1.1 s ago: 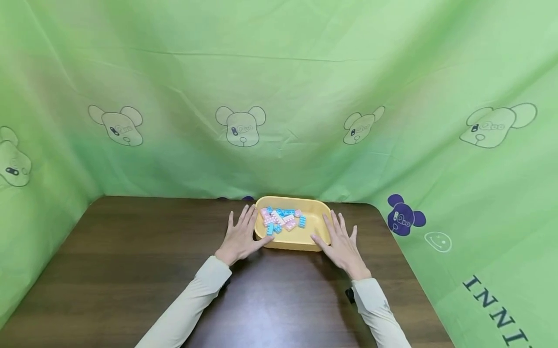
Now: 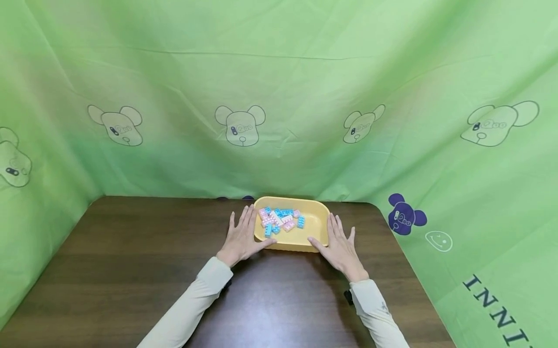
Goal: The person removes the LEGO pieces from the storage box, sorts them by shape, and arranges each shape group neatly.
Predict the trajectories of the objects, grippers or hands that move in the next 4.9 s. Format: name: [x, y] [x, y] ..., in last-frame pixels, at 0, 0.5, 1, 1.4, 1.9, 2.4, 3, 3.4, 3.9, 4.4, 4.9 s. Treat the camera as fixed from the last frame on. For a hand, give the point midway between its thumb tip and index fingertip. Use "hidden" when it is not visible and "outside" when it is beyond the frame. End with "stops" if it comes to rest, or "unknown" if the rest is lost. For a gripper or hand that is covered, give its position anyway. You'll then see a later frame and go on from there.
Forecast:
yellow plastic storage box: [292, 223] [280, 230] [259, 238] [239, 247] [222, 256] [216, 258] stops
blue LEGO brick: [301, 222] [290, 229] [270, 235] [253, 244] [238, 251] [232, 253] stops
pink LEGO brick: [289, 225] [278, 232] [257, 240] [238, 249] [222, 256] [217, 259] stops
pink LEGO brick: [287, 219] [276, 225] [255, 233] [237, 242] [221, 249] [215, 250] stops
blue LEGO brick: [289, 213] [277, 218] [258, 225] [240, 234] [224, 240] [218, 242] stops
left hand: [280, 223] [266, 229] [244, 239] [224, 247] [206, 258] unknown
right hand: [335, 226] [323, 233] [302, 242] [282, 251] unknown

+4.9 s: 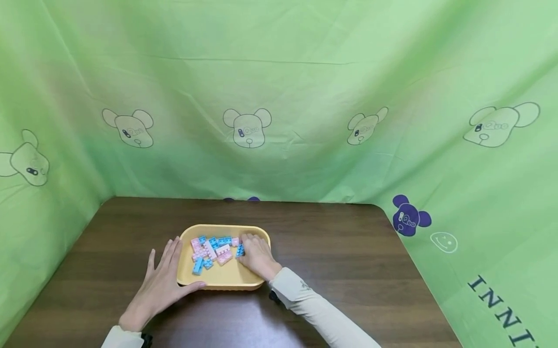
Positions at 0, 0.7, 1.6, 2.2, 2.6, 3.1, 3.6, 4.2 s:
blue LEGO brick: [240, 250] [247, 243] [278, 237] [275, 251] stops
right hand: [255, 251] [261, 244] [291, 238] [289, 251] [290, 252] [294, 243] [287, 231] [262, 238]

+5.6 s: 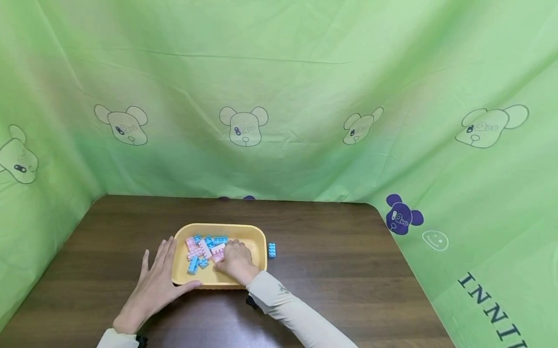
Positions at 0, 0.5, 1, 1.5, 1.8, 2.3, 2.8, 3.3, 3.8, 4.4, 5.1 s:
pink LEGO brick: [218, 257] [218, 257] [220, 259] [229, 255] [234, 251] [240, 245] [253, 241] [266, 237] [274, 239] [281, 250] [281, 250]
right hand: [237, 261] [236, 259] [238, 263] [244, 258] [248, 253] [251, 248] [265, 242] [278, 238] [286, 240] [294, 251] [294, 252]

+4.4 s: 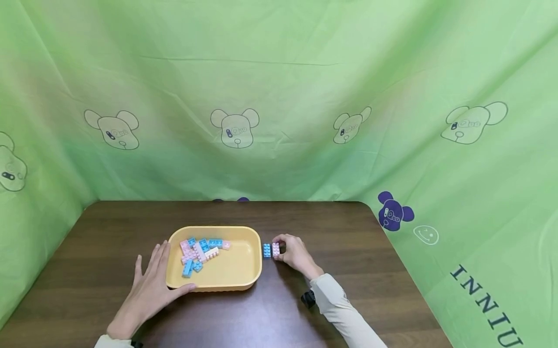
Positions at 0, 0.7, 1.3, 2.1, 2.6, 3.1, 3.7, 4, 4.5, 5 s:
right hand: [289, 251] [289, 252] [283, 230] [242, 237] [229, 243] [223, 253] [229, 253] [230, 253] [239, 258] [234, 254]

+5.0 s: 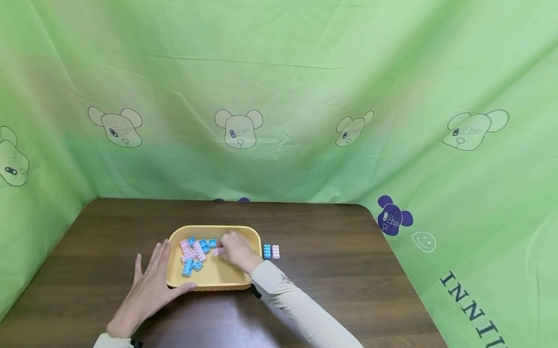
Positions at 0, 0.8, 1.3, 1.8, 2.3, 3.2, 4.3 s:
pink LEGO brick: [218, 251] [227, 239] [233, 239] [245, 237] [262, 236] [284, 250] [284, 251]
right hand: [234, 254] [236, 239] [244, 241] [256, 237] [274, 235] [296, 249] [293, 235]

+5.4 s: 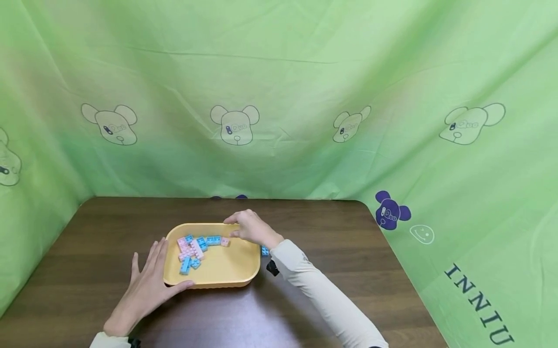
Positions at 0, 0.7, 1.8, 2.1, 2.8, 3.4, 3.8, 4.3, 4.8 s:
blue LEGO brick: [214, 240] [214, 240] [210, 245] [210, 246] [214, 241] [219, 239] [224, 235] [241, 230] [262, 232]
right hand: [241, 229] [225, 237] [226, 244] [226, 245] [226, 243] [232, 241] [236, 237] [254, 232] [275, 235]

